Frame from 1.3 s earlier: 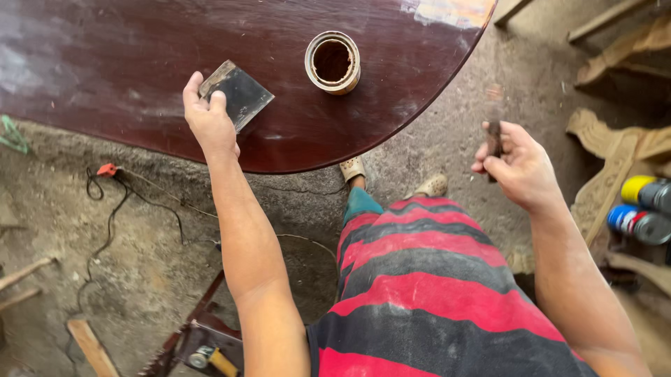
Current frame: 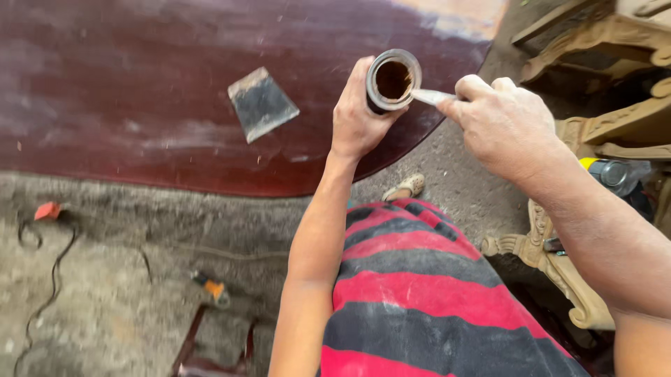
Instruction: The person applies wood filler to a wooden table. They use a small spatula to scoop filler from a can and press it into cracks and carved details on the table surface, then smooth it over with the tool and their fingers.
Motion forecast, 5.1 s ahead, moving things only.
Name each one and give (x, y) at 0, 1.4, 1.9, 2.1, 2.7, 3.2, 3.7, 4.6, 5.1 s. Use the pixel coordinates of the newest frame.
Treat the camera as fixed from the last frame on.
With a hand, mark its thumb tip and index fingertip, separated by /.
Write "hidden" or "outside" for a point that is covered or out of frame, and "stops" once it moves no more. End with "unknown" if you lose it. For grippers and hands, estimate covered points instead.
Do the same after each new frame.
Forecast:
yellow and maroon wood filler can: (392, 82) (430, 87) (417, 98) (410, 99) (408, 101) (409, 94) (398, 84) outside outside
small narrow spatula with dark handle: (440, 99) (461, 126) (463, 128) (456, 112) (440, 108) (460, 111) (500, 173) (550, 136) (543, 50)
left hand: (410, 107)/(377, 59) (433, 109)/(454, 75) (427, 117)/(427, 71) (422, 115)/(419, 67) (417, 121)/(417, 77) (424, 115)/(412, 69) (423, 109)/(398, 59) outside outside
right hand: (471, 121)/(443, 108) (477, 137)/(464, 124) (489, 157)/(463, 131) (484, 135)/(463, 114) (445, 124)/(447, 120) (475, 117)/(470, 109) (506, 203)/(501, 187) (553, 140)/(550, 133) (543, 59)/(545, 45)

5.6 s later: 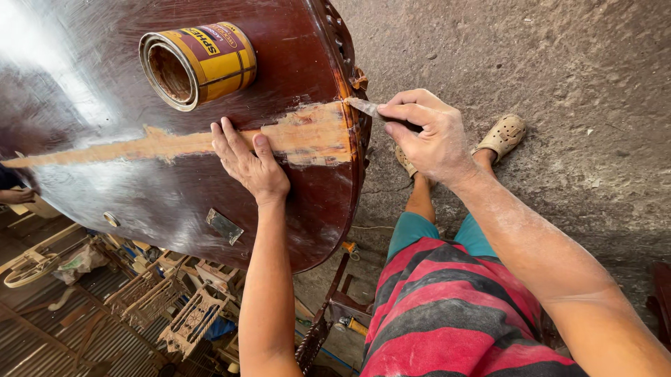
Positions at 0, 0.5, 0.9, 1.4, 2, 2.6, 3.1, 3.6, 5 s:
small narrow spatula with dark handle: (382, 113) (386, 102) (385, 102) (383, 108) (380, 108) (379, 107) (382, 115) (391, 127) (373, 85)
right hand: (389, 127)/(384, 112) (401, 116)/(391, 106) (402, 112)/(391, 103) (402, 113)/(392, 101) (388, 119)/(382, 108) (393, 114)/(381, 107) (398, 119)/(387, 112) (405, 128)/(394, 120) (386, 94)/(382, 82)

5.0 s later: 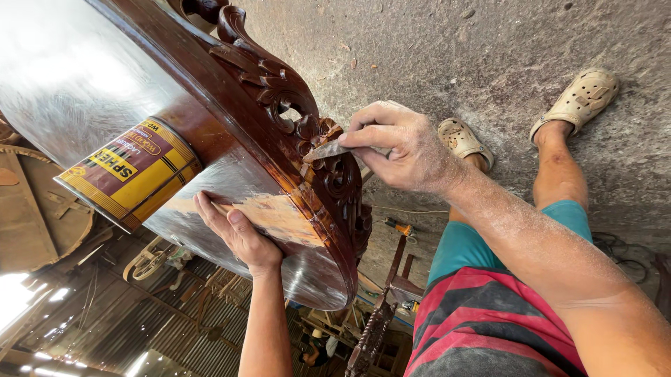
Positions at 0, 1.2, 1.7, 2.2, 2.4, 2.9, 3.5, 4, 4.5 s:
right hand: (358, 152)/(345, 143) (369, 149)/(349, 141) (367, 148)/(347, 144) (366, 152)/(346, 146) (373, 158)/(349, 149) (370, 154)/(352, 144) (369, 145)/(349, 141) (369, 149)/(346, 144) (366, 154)/(347, 147)

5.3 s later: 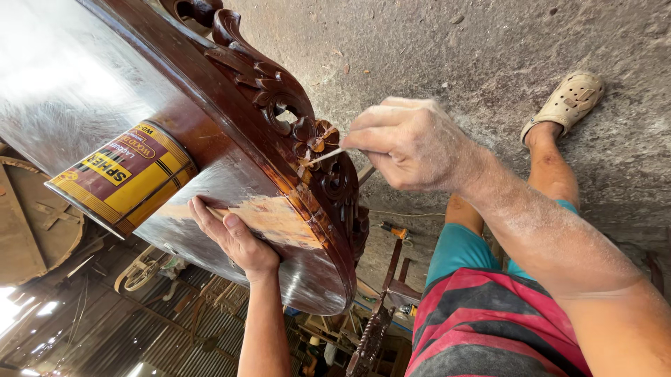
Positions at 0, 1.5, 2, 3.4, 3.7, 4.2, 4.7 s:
small narrow spatula with dark handle: (335, 152) (344, 184) (336, 184) (339, 171) (345, 172) (342, 183) (340, 176)
right hand: (376, 149)/(349, 146) (363, 196)/(347, 184) (357, 192)/(338, 179) (363, 184)/(347, 171) (364, 186)/(349, 173) (362, 194)/(345, 181) (366, 187)/(345, 172)

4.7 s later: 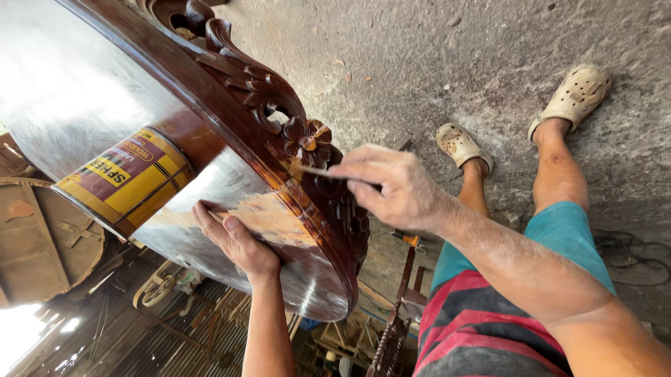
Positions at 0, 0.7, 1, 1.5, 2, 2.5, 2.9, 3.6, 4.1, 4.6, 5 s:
small narrow spatula with dark handle: (330, 174) (330, 166) (321, 163) (342, 193) (340, 131) (340, 133) (338, 126) (342, 120) stops
right hand: (357, 183)/(335, 169) (354, 179)/(335, 164) (349, 170)/(329, 159) (361, 195)/(342, 184) (366, 134)/(350, 127) (368, 137)/(348, 129) (366, 128)/(346, 125) (358, 124)/(344, 117) (357, 119)/(347, 115) (362, 121)/(344, 116) (360, 120)/(347, 111)

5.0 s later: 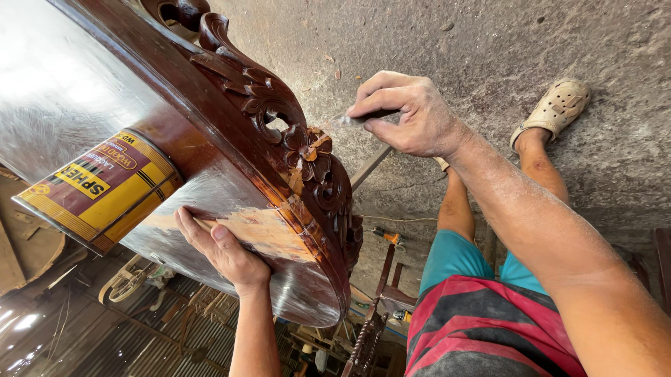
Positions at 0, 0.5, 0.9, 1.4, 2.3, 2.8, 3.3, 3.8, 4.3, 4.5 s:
small narrow spatula with dark handle: (349, 119) (346, 115) (341, 117) (342, 117) (346, 110) (357, 145) (347, 158) (349, 153) (350, 157) (345, 153)
right hand: (366, 125)/(352, 115) (374, 117)/(355, 111) (362, 121)/(347, 115) (361, 112)/(348, 110) (372, 103)/(353, 104) (375, 149)/(354, 137) (374, 181)/(349, 161) (378, 170)/(351, 153) (373, 179)/(349, 161) (375, 177)/(351, 154)

